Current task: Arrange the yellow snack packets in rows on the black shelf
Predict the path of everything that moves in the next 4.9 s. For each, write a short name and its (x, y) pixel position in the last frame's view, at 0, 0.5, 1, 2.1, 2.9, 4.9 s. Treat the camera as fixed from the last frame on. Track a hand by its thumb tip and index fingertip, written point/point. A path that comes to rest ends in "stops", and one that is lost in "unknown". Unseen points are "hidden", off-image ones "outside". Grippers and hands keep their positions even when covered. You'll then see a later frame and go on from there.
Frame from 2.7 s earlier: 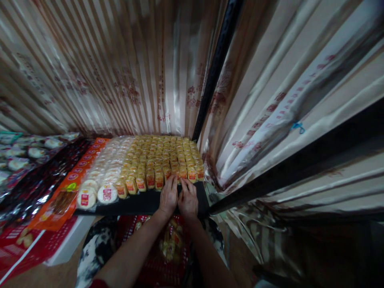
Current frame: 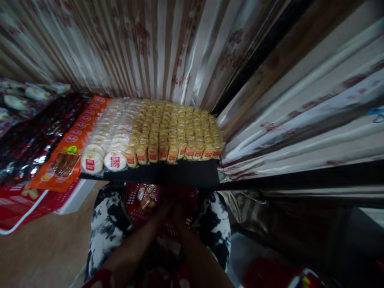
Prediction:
yellow snack packet with red label: hidden (171, 196) (175, 209) (214, 158) (218, 153) (217, 155)

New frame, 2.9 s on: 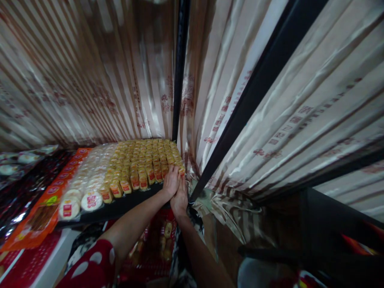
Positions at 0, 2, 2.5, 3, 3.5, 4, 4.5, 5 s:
yellow snack packet with red label: hidden hidden hidden (145, 226) (151, 221) (163, 201) (168, 181) (174, 173)

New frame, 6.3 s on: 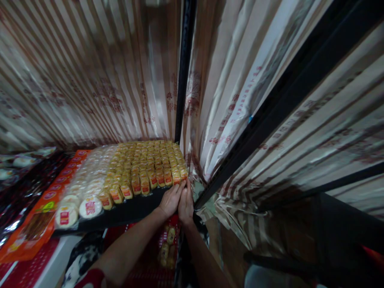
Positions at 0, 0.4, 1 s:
yellow snack packet with red label: (184, 174) (181, 176) (177, 179)

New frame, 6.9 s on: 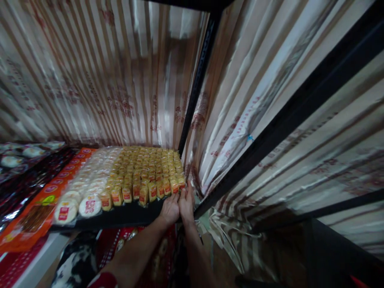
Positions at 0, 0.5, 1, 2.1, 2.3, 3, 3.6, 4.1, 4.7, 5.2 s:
left hand: (179, 204)/(182, 195) (173, 210)/(177, 202) (174, 205)/(178, 196) (154, 215)/(160, 202) (146, 215)/(153, 201) (144, 201)/(147, 190) (145, 198)/(147, 190) (145, 199)/(148, 191) stops
right hand: (184, 189)/(187, 180) (182, 193)/(187, 182) (181, 199)/(182, 186) (181, 201)/(180, 188) (172, 207)/(167, 194) (159, 208)/(155, 190) (158, 208)/(154, 192) (156, 204)/(150, 188) (154, 202)/(149, 188) (154, 202)/(150, 187)

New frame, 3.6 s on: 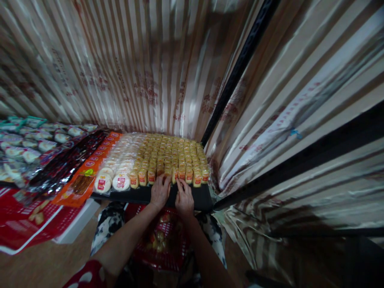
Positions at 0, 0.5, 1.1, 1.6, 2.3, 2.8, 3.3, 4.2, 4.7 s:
left hand: (168, 184)/(170, 176) (168, 185)/(171, 178) (168, 186)/(172, 177) (168, 186)/(173, 176) (174, 191)/(179, 183) stops
right hand: (181, 194)/(177, 179) (179, 191)/(173, 176) (177, 189)/(172, 175) (177, 188)/(173, 175) (182, 188)/(180, 175) (182, 188)/(181, 174) (181, 186)/(182, 174) (188, 191)/(187, 177) (197, 194)/(197, 179)

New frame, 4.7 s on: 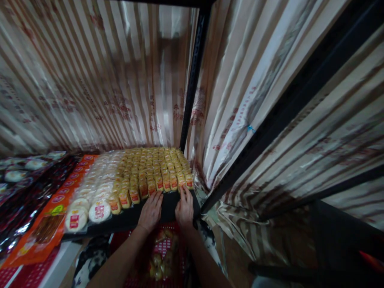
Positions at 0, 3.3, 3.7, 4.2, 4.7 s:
yellow snack packet with red label: hidden (156, 251) (163, 224) (168, 189) (167, 183)
left hand: (158, 205)/(164, 196) (155, 242)/(151, 242) (161, 218)/(160, 210) (168, 189)/(166, 184) (171, 186)/(169, 179)
right hand: (183, 202)/(180, 186) (157, 251)/(156, 247) (167, 229)/(164, 218) (182, 203)/(181, 190) (184, 203)/(182, 189)

